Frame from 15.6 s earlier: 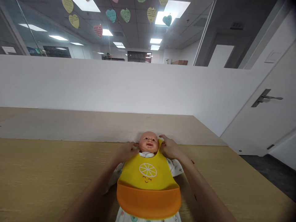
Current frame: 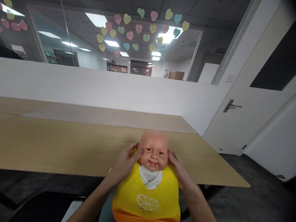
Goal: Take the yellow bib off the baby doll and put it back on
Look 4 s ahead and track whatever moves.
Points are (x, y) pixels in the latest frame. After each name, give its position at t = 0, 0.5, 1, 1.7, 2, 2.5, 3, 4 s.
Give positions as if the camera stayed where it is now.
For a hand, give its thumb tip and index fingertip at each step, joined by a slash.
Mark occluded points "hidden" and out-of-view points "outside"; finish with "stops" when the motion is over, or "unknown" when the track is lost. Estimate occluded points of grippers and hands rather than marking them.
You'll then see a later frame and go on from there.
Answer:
baby doll: (151, 176) outside outside outside outside outside outside outside
yellow bib with orange pocket: (147, 199) outside outside outside outside outside outside outside
left hand: (142, 148)/(144, 146) outside/(149, 206) outside/(148, 217) (146, 220)/(144, 217) (145, 217)/(137, 218) outside outside outside

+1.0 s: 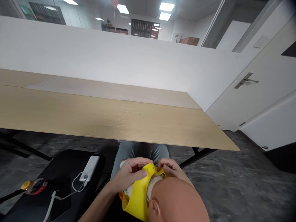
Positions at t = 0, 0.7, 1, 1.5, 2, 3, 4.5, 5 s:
baby doll: (164, 196) (165, 200) (162, 199) (162, 199) (163, 200) (162, 198) (158, 191) (158, 191)
yellow bib with orange pocket: (138, 194) (139, 193) (140, 190) (140, 189) (140, 191) (138, 190) (135, 188) (135, 190)
left hand: (149, 173)/(153, 164) (152, 166)/(150, 165) (151, 164)/(144, 165) (150, 183)/(150, 170) (153, 177)/(153, 176) (153, 170)/(151, 176) (142, 172)/(149, 168) (144, 180)/(148, 175)

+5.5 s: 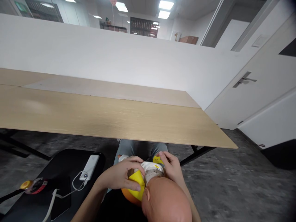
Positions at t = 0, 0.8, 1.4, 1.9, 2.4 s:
yellow bib with orange pocket: (135, 188) (134, 188) (136, 186) (131, 191) (133, 195)
left hand: (140, 193)/(145, 178) (145, 181)/(145, 177) (140, 173)/(147, 170) (141, 183)/(136, 179) (144, 179)/(147, 173)
right hand: (159, 152)/(157, 158) (157, 153)/(155, 156) (157, 153)/(155, 156) (157, 154)/(162, 164) (158, 153)/(164, 163)

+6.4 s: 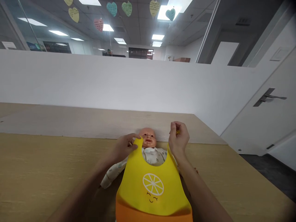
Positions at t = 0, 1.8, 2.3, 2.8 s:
baby doll: (148, 157) (148, 157) (145, 163) (146, 163)
yellow bib with orange pocket: (153, 188) (148, 169) (149, 170) (151, 177)
right hand: (174, 124)/(172, 125) (158, 142)/(155, 135) (158, 138)/(157, 131) (158, 134)/(158, 134)

